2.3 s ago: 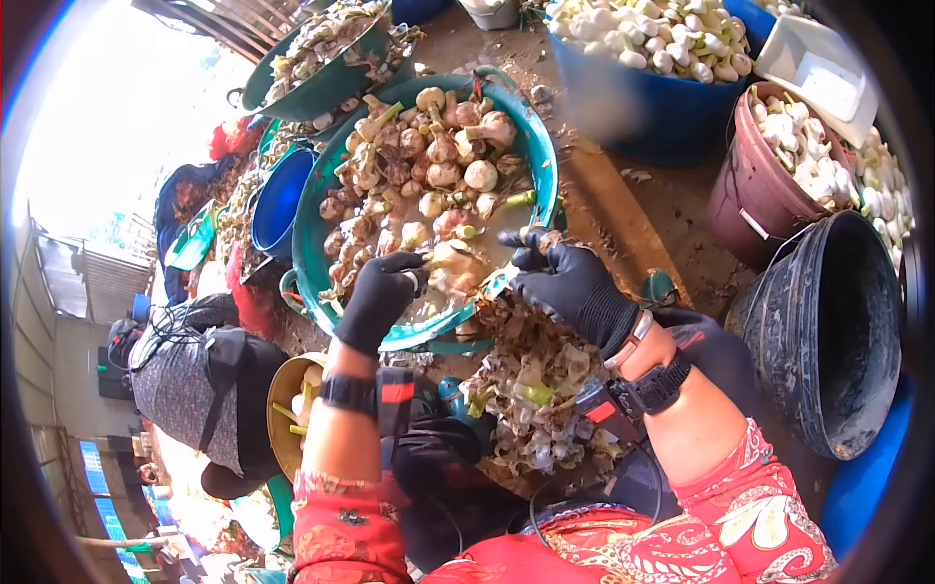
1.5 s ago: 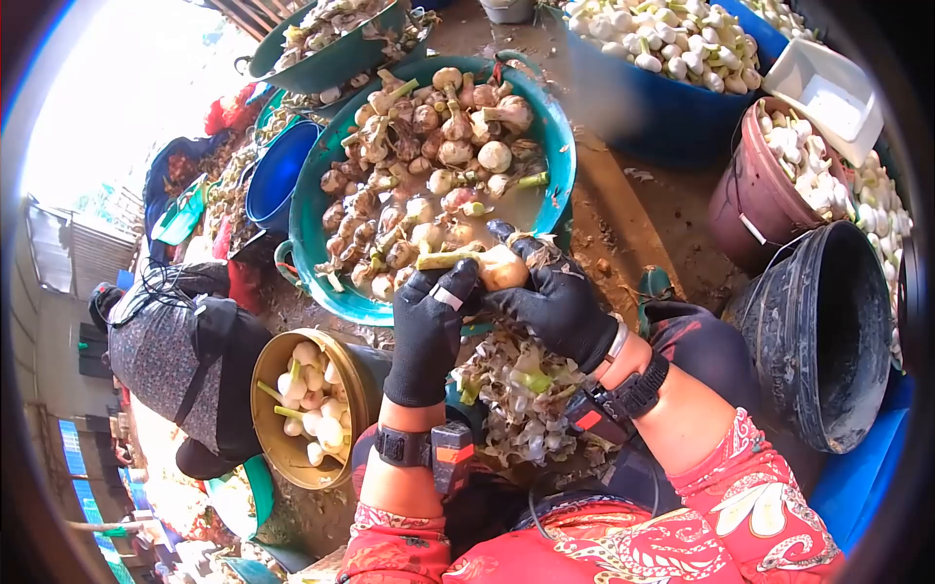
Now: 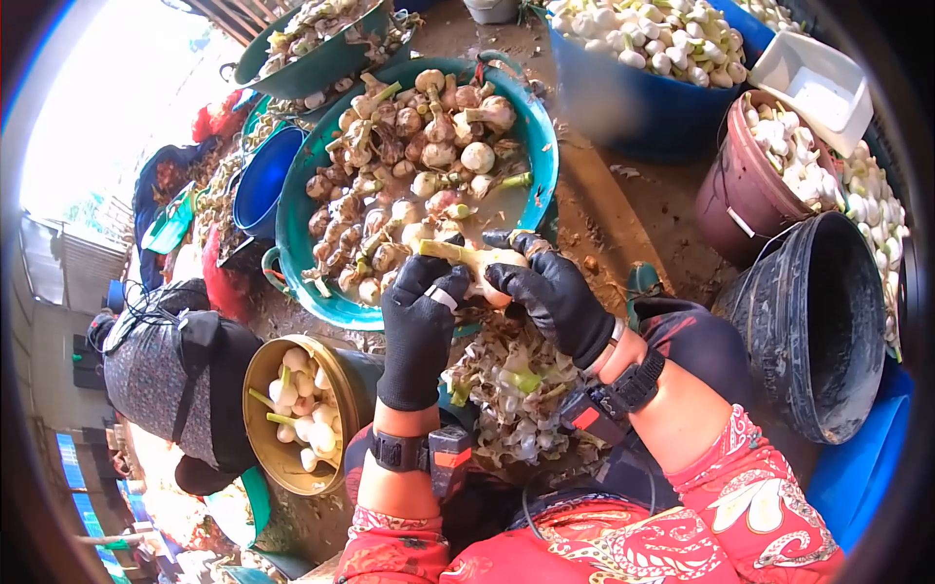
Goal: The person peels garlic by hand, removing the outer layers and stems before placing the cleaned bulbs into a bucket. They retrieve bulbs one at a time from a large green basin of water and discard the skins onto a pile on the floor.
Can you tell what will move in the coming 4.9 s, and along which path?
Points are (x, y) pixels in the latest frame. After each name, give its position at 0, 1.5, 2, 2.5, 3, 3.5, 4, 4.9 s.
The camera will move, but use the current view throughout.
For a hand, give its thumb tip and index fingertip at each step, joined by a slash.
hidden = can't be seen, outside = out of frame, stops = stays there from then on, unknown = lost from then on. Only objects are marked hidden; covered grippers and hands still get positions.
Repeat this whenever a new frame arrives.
garlic bulb with long green stem: (497, 273) (462, 275) (493, 282) (454, 280) hidden hidden hidden hidden
reddish garlic bulb: hidden hidden hidden hidden (467, 253) (466, 247) (478, 277) (489, 273)
left hand: (459, 277)/(459, 256) (424, 276)/(435, 260) (475, 280)/(471, 260) (405, 272)/(424, 257) (284, 327)/(275, 314) (439, 264)/(444, 252) (418, 281)/(440, 285) (450, 277)/(458, 273)
right hand: (500, 270)/(487, 244) (513, 361)/(498, 346) (498, 292)/(506, 273) (535, 333)/(534, 324) (517, 349)/(529, 336) (521, 271)/(531, 264) (475, 309)/(466, 252) (475, 295)/(473, 250)

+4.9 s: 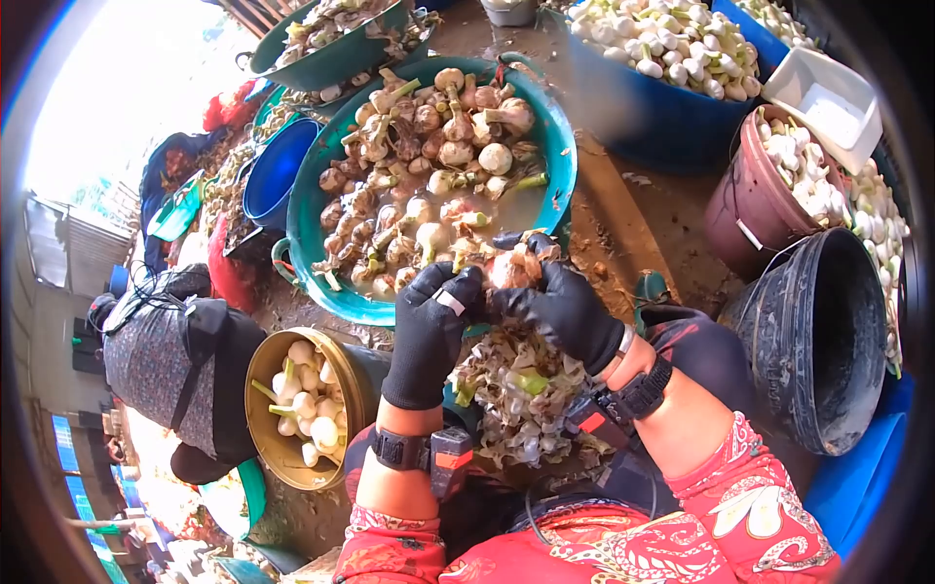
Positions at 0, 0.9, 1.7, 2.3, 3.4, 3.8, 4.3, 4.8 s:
reddish garlic bulb: (511, 272) (526, 315) (412, 260) (500, 278) (411, 273) hidden hidden hidden
round brownish garlic bulb: hidden hidden hidden hidden (458, 267) (458, 267) (453, 238) (495, 273)
left hand: (470, 275)/(477, 271) (491, 300)/(486, 270) (380, 270)/(403, 280) (463, 267)/(475, 242) (363, 293)/(368, 273) (409, 283)/(402, 263) (430, 271)/(432, 251) (464, 277)/(466, 264)
right hand: (495, 293)/(494, 249) (530, 276)/(509, 304) (569, 287)/(569, 286) (521, 276)/(508, 257) (525, 350)/(535, 343) (539, 266)/(535, 262) (514, 290)/(505, 250) (485, 308)/(486, 243)

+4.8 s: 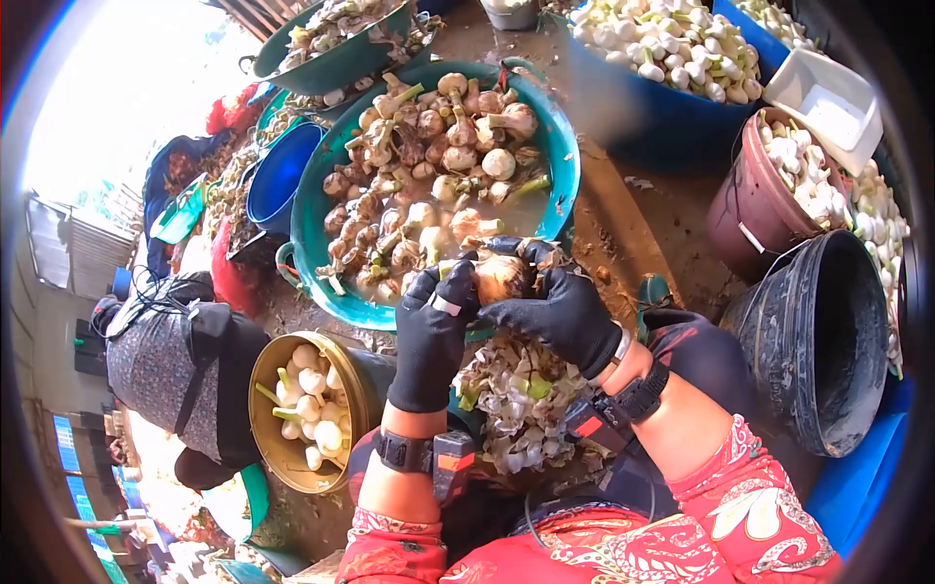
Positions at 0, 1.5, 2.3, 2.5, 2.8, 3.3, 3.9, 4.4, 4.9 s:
round brownish garlic bulb: (500, 279) (484, 281) (408, 274) (287, 345) hidden hidden hidden hidden hidden
garlic bulb with short pale stem: hidden hidden hidden hidden hidden (465, 247) (496, 298) (507, 284) (513, 313)
left hand: (468, 282)/(471, 269) (438, 280)/(452, 276) (371, 293)/(369, 272) (269, 330)/(271, 323) (443, 269)/(445, 245) (475, 244)/(475, 232) (476, 297)/(484, 268) (468, 291)/(478, 259) (484, 313)/(481, 295)
right hand: (490, 313)/(490, 248) (526, 306)/(518, 305) (546, 282)/(539, 276) (548, 341)/(545, 339) (533, 349)/(526, 328) (535, 275)/(533, 251) (496, 327)/(495, 265) (516, 312)/(509, 248) (530, 279)/(522, 314)

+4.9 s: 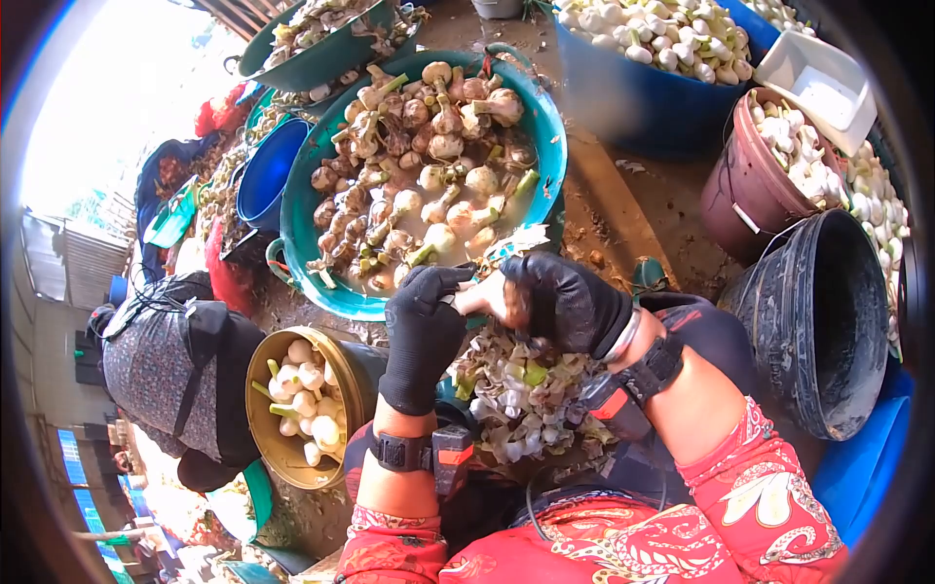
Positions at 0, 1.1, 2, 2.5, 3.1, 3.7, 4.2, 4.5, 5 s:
garlic bulb with short pale stem: (500, 296) (457, 268) (496, 281) (505, 278) (510, 304) (501, 309) (487, 264) (509, 260) (530, 299)
left hand: (471, 298)/(468, 280) (426, 274)/(430, 253) (473, 280)/(471, 263) (484, 283)/(480, 254) (486, 299)/(482, 286) (487, 308)/(492, 282) (499, 278)/(481, 233) (498, 262)/(491, 233) (508, 291)/(513, 255)
right hand: (514, 260)/(508, 297) (530, 336)/(530, 321) (525, 309)/(533, 306) (531, 292)/(530, 270) (540, 330)/(548, 320) (523, 318)/(506, 293) (522, 281)/(521, 261) (538, 284)/(534, 270) (556, 243)/(559, 242)

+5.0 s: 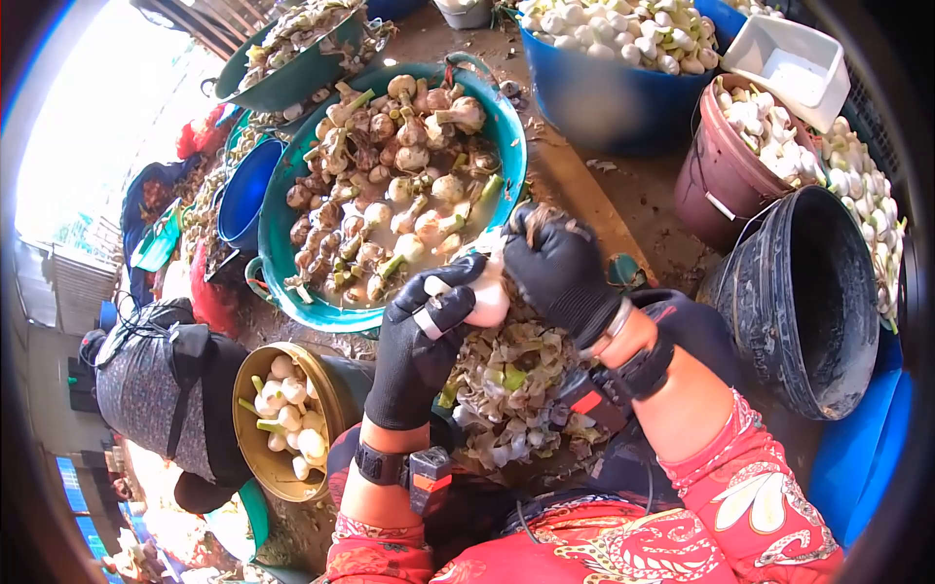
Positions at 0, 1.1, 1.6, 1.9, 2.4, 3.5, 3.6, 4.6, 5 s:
garlic bulb with short pale stem: (486, 299) (384, 255) hidden hidden hidden hidden hidden hidden hidden
large pink garlic bulb: (430, 226) (430, 226) (430, 226) (441, 239) (464, 265) (492, 265) (491, 264) (496, 269) (506, 283)
left hand: (461, 293)/(467, 257) (379, 286)/(372, 262) (361, 275)/(365, 247) (449, 227)/(454, 211) (435, 275)/(432, 268) (447, 283)/(453, 267) (449, 288)/(452, 264) (453, 281)/(460, 276) (460, 289)/(464, 284)
right hand: (510, 242)/(513, 241) (519, 311)/(519, 305) (496, 338)/(505, 326) (507, 306)/(498, 290) (462, 305)/(461, 218) (491, 253)/(478, 242) (492, 250)/(475, 243) (506, 248)/(493, 236) (502, 278)/(484, 271)

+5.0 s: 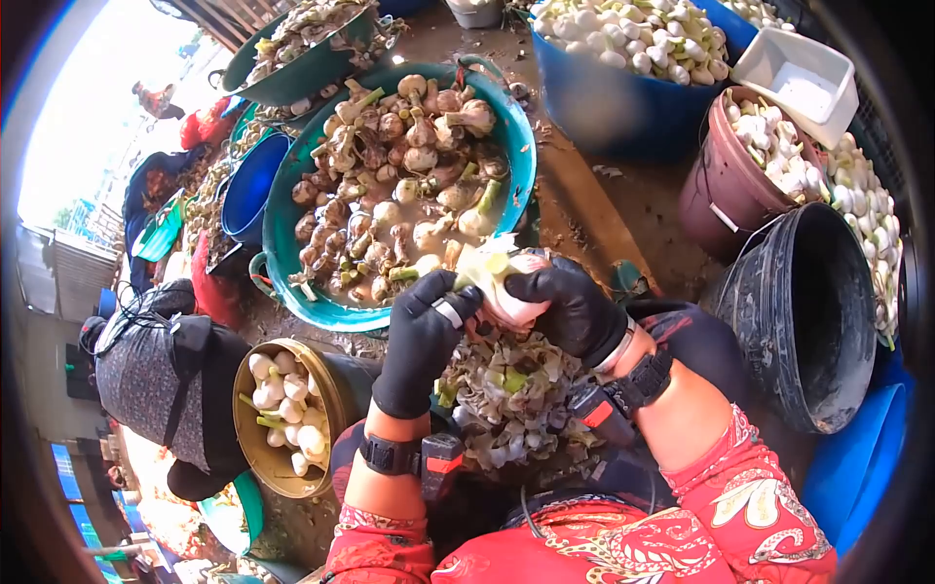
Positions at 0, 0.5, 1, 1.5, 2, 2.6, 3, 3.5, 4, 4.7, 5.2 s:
large pink garlic bulb: (513, 289) (507, 348) (518, 255) (482, 299) (439, 268) (460, 268) (468, 268) (479, 265) (289, 306) hidden hidden
white garlic bulb with green stem: (428, 266) (428, 266) (428, 266) (428, 266) (428, 266) (428, 266) (428, 266) (428, 266) (428, 266) (423, 263) (469, 301)
left hand: (469, 294)/(473, 289) (409, 269)/(415, 278) (473, 313)/(463, 271) (458, 297)/(455, 267) (399, 276)/(402, 260) (422, 273)/(423, 260) (430, 281)/(436, 256) (434, 278)/(441, 259) (263, 339)/(264, 318) (416, 276)/(401, 267) (443, 299)/(456, 288)
right hand: (512, 287)/(493, 278) (548, 352)/(477, 317) (513, 280)/(511, 230) (510, 287)/(499, 264) (507, 360)/(511, 352) (486, 281)/(487, 271) (543, 236)/(537, 233) (528, 239)/(526, 235) (511, 290)/(519, 290) (518, 268)/(509, 249) (469, 327)/(463, 260)

